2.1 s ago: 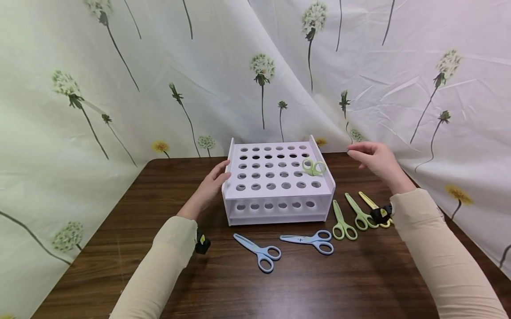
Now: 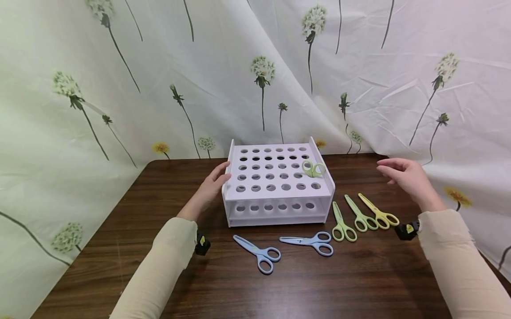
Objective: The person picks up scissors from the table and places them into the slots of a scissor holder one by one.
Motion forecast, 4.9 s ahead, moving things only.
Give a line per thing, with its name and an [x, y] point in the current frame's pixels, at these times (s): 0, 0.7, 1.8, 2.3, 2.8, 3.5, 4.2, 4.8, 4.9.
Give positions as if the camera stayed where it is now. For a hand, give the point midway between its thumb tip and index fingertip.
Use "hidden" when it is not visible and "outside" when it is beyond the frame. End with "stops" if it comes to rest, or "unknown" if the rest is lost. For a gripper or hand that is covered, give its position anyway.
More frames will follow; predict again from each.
right hand: [367, 165] [373, 173] [378, 187] [379, 192] [379, 196] [383, 201] [383, 205] stops

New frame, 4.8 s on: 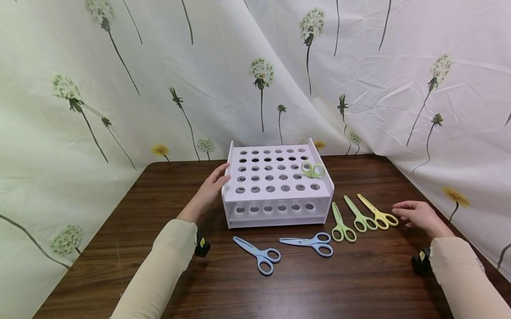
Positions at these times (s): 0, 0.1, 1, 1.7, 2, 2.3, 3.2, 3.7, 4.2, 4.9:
yellow scissors: [377, 214] [377, 214] [377, 214] [377, 214] [377, 213] [377, 212] [379, 210] [377, 201] [376, 194] [374, 188]
right hand: [382, 209] [382, 209] [381, 217] [382, 220] [382, 219] [382, 218] [381, 214] [380, 205] [378, 198] [376, 194]

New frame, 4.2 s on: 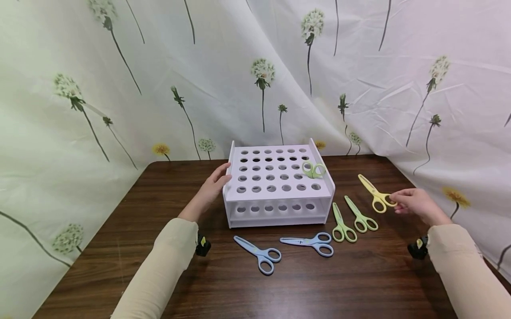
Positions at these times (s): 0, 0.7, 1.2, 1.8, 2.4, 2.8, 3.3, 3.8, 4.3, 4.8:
yellow scissors: [377, 195] [375, 189] [374, 185] [372, 177] [368, 172] [365, 168] [362, 164] [360, 161] [357, 159] [354, 157]
right hand: [379, 199] [377, 194] [376, 190] [375, 179] [372, 173] [370, 168] [367, 163] [364, 159] [361, 152] [355, 150]

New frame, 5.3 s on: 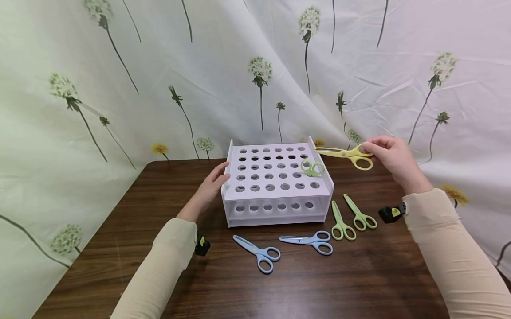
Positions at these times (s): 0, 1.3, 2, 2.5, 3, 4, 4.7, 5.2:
yellow scissors: [350, 154] [342, 153] [332, 153] [328, 153] [323, 155] [313, 159] [308, 161] [307, 162]
right hand: [351, 145] [339, 139] [327, 138] [322, 138] [316, 139] [304, 144] [297, 148] [294, 150]

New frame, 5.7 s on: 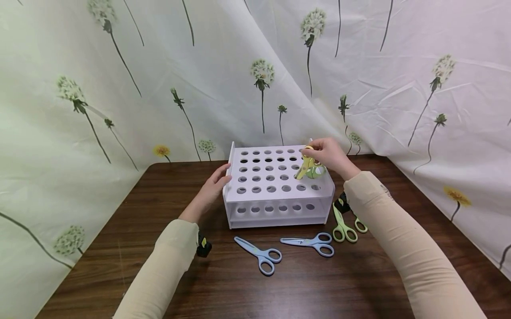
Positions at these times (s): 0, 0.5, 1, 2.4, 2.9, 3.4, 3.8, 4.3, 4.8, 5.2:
yellow scissors: [306, 166] [305, 167] [304, 167] [300, 173] [299, 175] stops
right hand: [293, 154] [292, 156] [292, 156] [288, 161] [287, 164] [285, 165] [293, 161] [299, 159] [305, 156] [310, 154]

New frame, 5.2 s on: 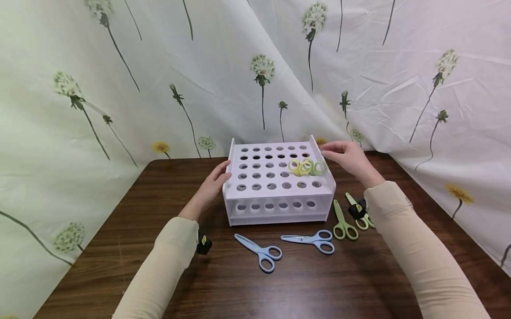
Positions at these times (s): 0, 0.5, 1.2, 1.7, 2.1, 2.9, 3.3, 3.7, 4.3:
right hand: [311, 151] [318, 149] [328, 151] [336, 154] [341, 157] [349, 170] [351, 174] [355, 177] [359, 184]

